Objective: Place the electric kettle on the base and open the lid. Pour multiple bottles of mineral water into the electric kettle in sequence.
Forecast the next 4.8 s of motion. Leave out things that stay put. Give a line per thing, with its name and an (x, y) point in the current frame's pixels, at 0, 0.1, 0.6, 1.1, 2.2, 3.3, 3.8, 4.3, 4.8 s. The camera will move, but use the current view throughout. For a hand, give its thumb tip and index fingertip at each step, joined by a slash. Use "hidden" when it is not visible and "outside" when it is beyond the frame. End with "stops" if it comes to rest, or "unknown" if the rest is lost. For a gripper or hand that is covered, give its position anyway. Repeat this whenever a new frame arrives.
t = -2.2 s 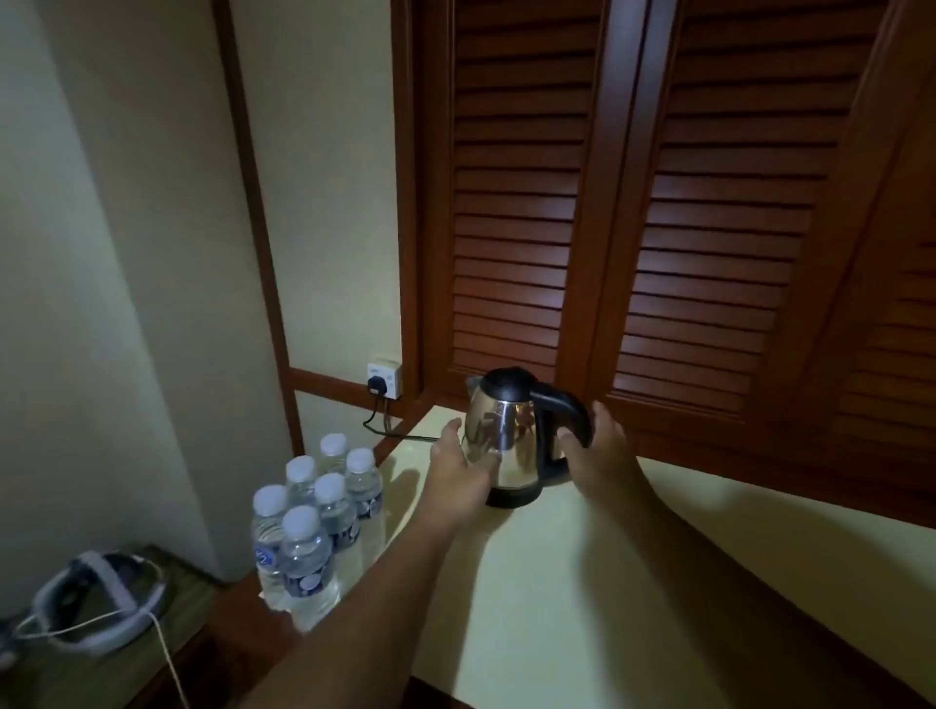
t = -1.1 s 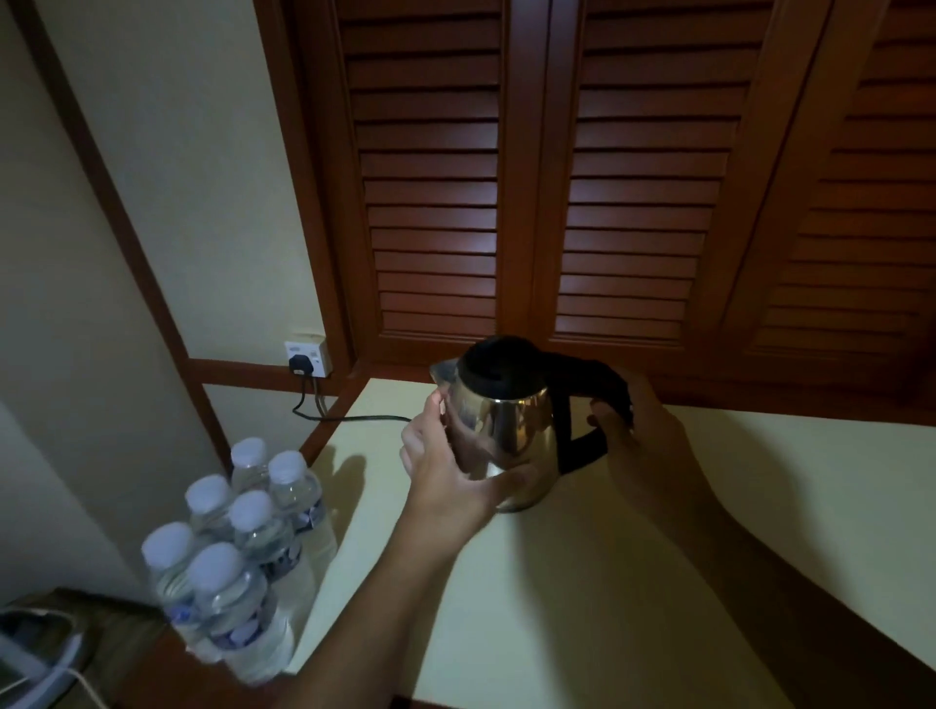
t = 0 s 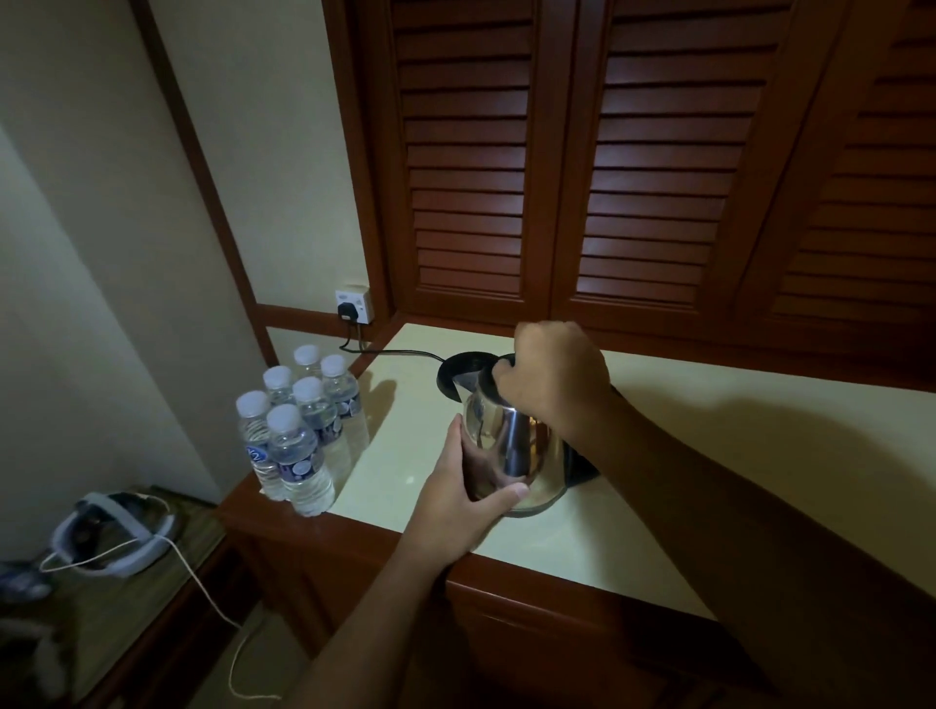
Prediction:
small clear water bottle: (301, 463) (301, 463) (301, 463) (301, 463) (308, 463) (469, 480) (493, 482) (475, 461) (456, 381)
white bottle cap: (284, 418) (284, 418) (284, 418) (284, 418) (284, 418) (472, 430) (576, 485) (582, 522) (580, 521)
left hand: (530, 489)/(483, 413) (529, 489)/(483, 413) (525, 490)/(489, 416) (502, 470)/(482, 417) (268, 493)/(252, 451) (455, 521)/(456, 453) (486, 518)/(493, 456) (478, 496)/(479, 437) (466, 406)/(458, 333)
right hand: (504, 352)/(524, 355) (509, 357)/(525, 360) (637, 352)/(614, 349) (554, 475)/(555, 438) (256, 434)/(287, 416) (489, 448)/(443, 417) (570, 487)/(565, 466) (570, 540)/(580, 540) (546, 523)/(612, 489)

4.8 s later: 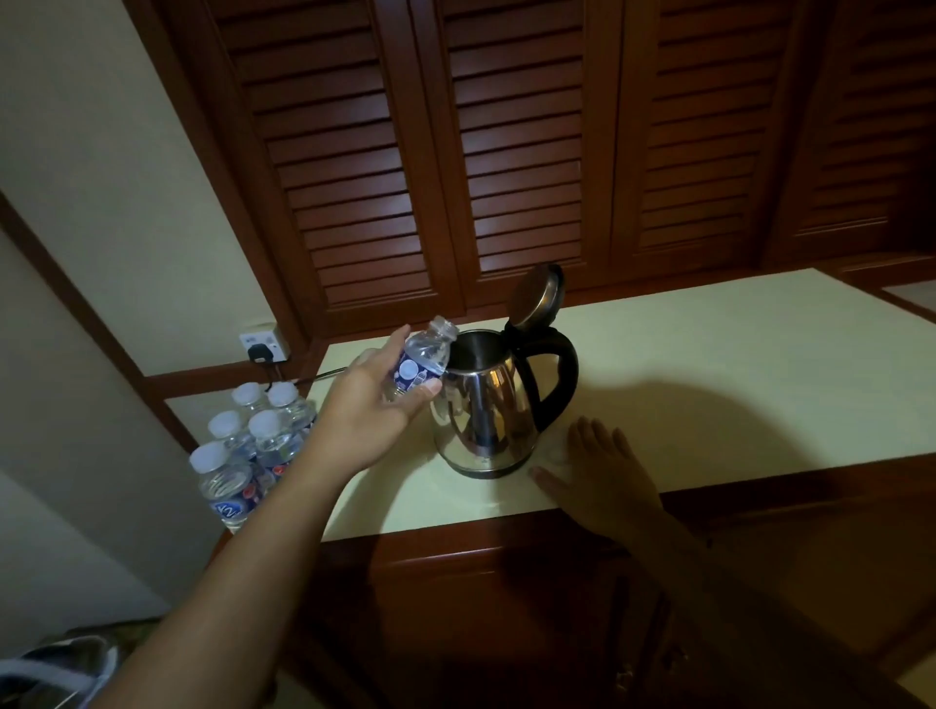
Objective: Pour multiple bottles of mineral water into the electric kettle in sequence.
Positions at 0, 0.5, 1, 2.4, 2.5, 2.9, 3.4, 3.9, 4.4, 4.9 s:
small clear water bottle: (412, 368) (411, 342) (411, 315) (412, 386) (434, 437) (455, 489) (442, 540) (525, 463) (733, 335) (866, 244)
white bottle cap: (558, 455) (556, 455) (556, 455) (551, 446) (538, 449) (521, 465) (511, 479) (693, 343) (805, 259) (882, 201)
left hand: (437, 379)/(406, 318) (418, 356)/(428, 311) (398, 351)/(442, 296) (432, 384)/(420, 359) (456, 437)/(453, 407) (472, 488)/(487, 474) (466, 505)/(507, 541) (533, 421)/(558, 482) (743, 340)/(753, 323) (854, 280)/(846, 255)
right hand: (535, 465)/(574, 420) (536, 465)/(573, 421) (537, 463)/(569, 419) (547, 454)/(547, 437) (532, 464)/(533, 441) (526, 474)/(510, 444) (528, 485)/(500, 444) (558, 376)/(603, 426) (739, 295)/(755, 330) (869, 230)/(853, 216)

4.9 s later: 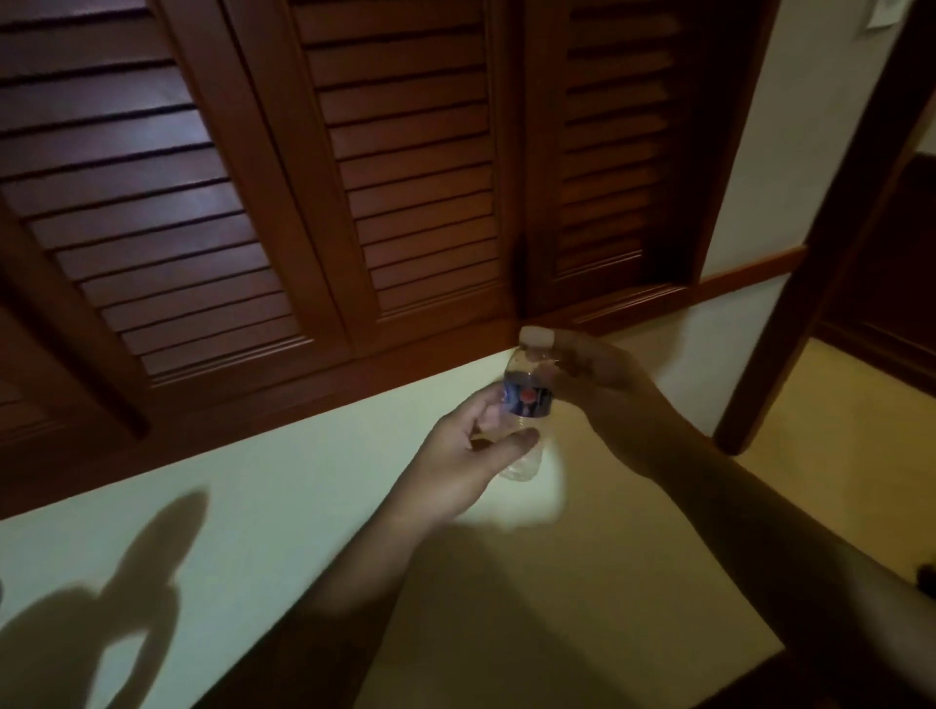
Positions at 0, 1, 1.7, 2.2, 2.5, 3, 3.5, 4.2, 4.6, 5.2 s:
small clear water bottle: (525, 405) (557, 310) stops
white bottle cap: (537, 338) (566, 266) (567, 263) hidden hidden hidden hidden hidden hidden hidden
left hand: (535, 438)/(529, 391) (571, 332)/(556, 310) (471, 414)/(480, 374) outside/(132, 692) outside outside unknown
right hand: (542, 365)/(525, 339) (593, 367)/(583, 353) (508, 419)/(498, 387) outside/(184, 673) outside outside outside unknown

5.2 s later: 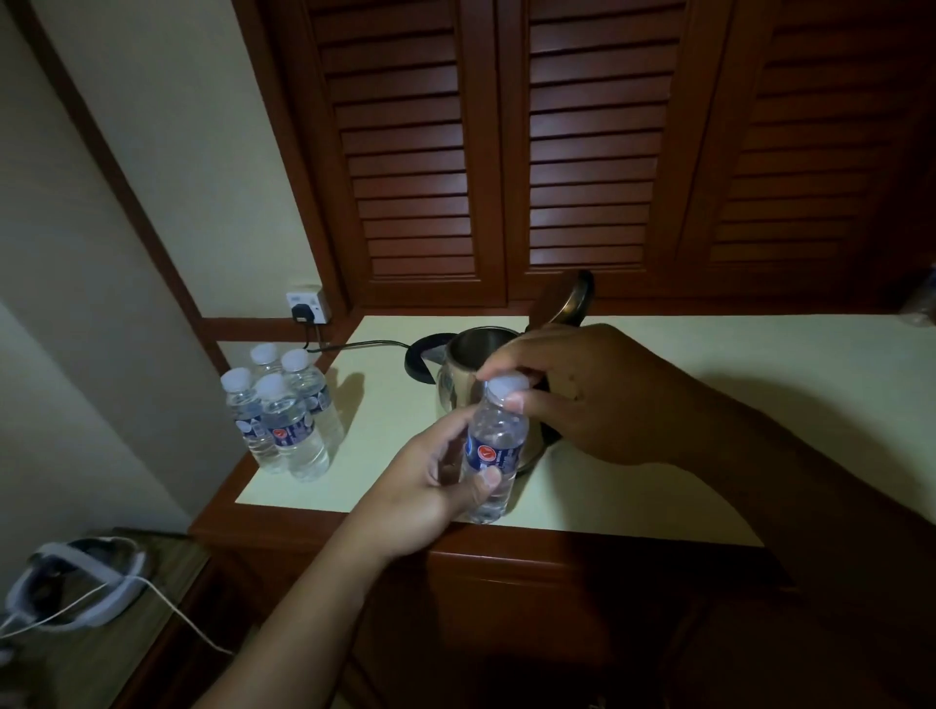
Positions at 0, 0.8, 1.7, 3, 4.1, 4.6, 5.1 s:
small clear water bottle: (491, 452) (451, 423) (415, 328) (433, 302) (500, 545) (531, 569) (658, 502)
white bottle cap: (506, 387) (554, 481) (554, 473) (554, 473) (568, 493) (627, 530) (781, 413)
left hand: (486, 470)/(499, 413) (463, 441)/(458, 387) (397, 345)/(435, 285) (411, 348)/(463, 291) (495, 521)/(518, 512) (552, 537)/(577, 594) (671, 472)/(655, 508)
right hand: (510, 389)/(478, 369) (551, 484)/(554, 488) (531, 481)/(587, 431) (546, 482)/(562, 457) (579, 507)/(555, 464) (630, 542)/(613, 499) (702, 425)/(756, 488)

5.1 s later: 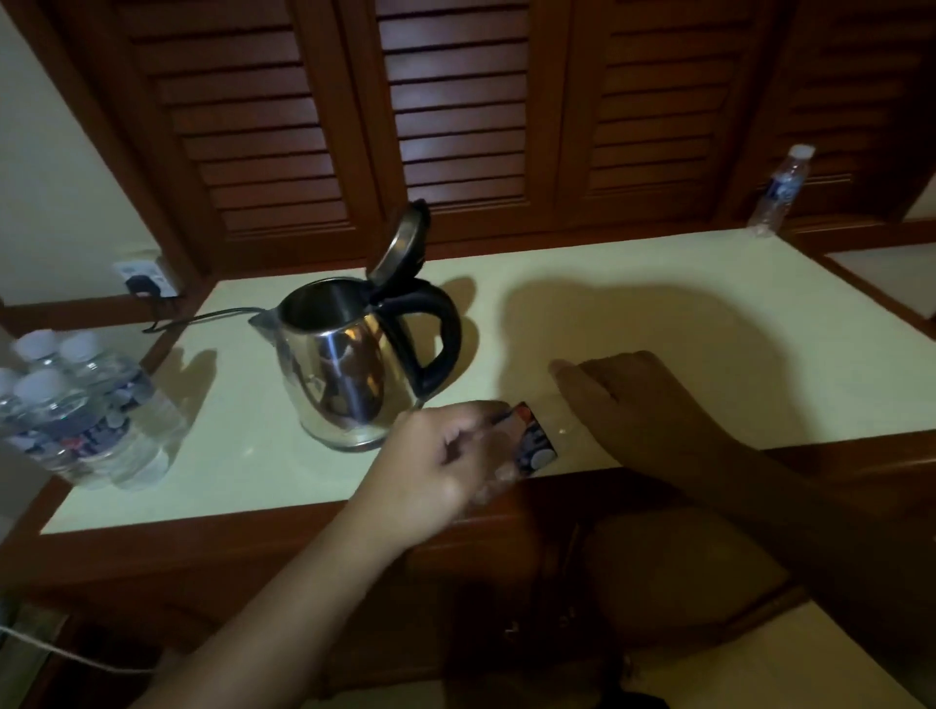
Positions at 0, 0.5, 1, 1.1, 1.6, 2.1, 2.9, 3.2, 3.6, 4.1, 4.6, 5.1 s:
small clear water bottle: (515, 446) (926, 127) (935, 113) (919, 115) (869, 120) (872, 116) hidden hidden hidden hidden hidden hidden
small clear water bottle: (91, 431) (91, 431) (91, 431) (91, 431) (91, 431) (91, 431) (91, 431) (91, 431) (91, 431) (90, 429) (103, 436) (199, 463)
white bottle cap: (626, 336) (727, 239) (777, 171) (774, 168) (754, 165) (761, 163) hidden hidden hidden hidden hidden hidden
white bottle cap: (41, 386) (41, 386) (41, 386) (41, 386) (41, 386) (41, 386) (41, 386) (41, 386) (41, 386) (40, 384) (56, 392) (165, 398)
left hand: (517, 415)/(510, 453) (686, 325)/(700, 280) (770, 244)/(758, 218) (778, 233)/(756, 211) (759, 218)/(737, 203) (767, 218)/(734, 205) (594, 313)/(580, 294) (498, 413)/(480, 382) (268, 508)/(249, 474) (109, 452)/(51, 446) (131, 426)/(67, 435) (231, 469)/(172, 423)
right hand: (552, 359)/(603, 416) (721, 229)/(708, 231) (811, 218)/(793, 222) (807, 229)/(799, 227) (771, 219)/(784, 197) (776, 224)/(793, 204) (625, 305)/(601, 287) (542, 389)/(510, 367) (324, 503)/(300, 466) (214, 516)/(222, 454) (218, 489)/(214, 438) (125, 420)/(156, 387)

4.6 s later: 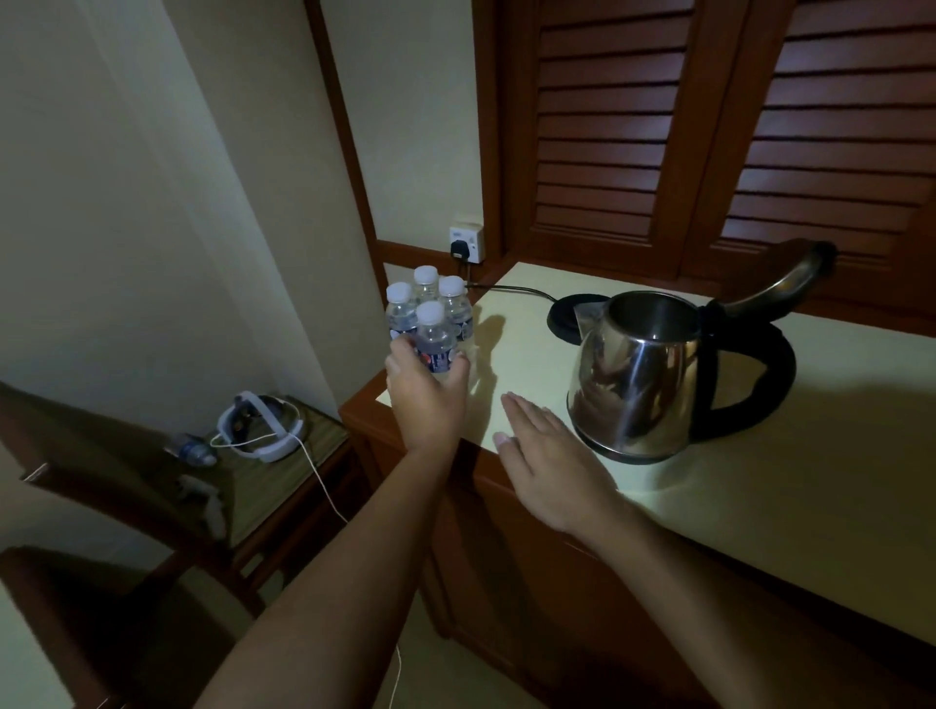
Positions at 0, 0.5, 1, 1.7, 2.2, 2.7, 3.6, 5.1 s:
small clear water bottle: (434, 354) (513, 407) (593, 443) (594, 399) (570, 309) (575, 266) (604, 251) (691, 509)
white bottle cap: (430, 313) (534, 350) (636, 367) (723, 480) (699, 482) (699, 482) (699, 482) (811, 484)
left hand: (459, 355)/(424, 344) (539, 424)/(513, 369) (598, 461)/(619, 393) (622, 415)/(627, 350) (589, 324)/(590, 252) (565, 301)/(632, 234) (582, 310)/(657, 254) (736, 487)/(755, 492)
right hand: (502, 432)/(506, 390) (515, 356)/(527, 338) (645, 369)/(599, 350) (708, 483)/(711, 485) (683, 491)/(746, 457) (678, 483)/(749, 445) (682, 488)/(730, 447) (814, 495)/(801, 458)

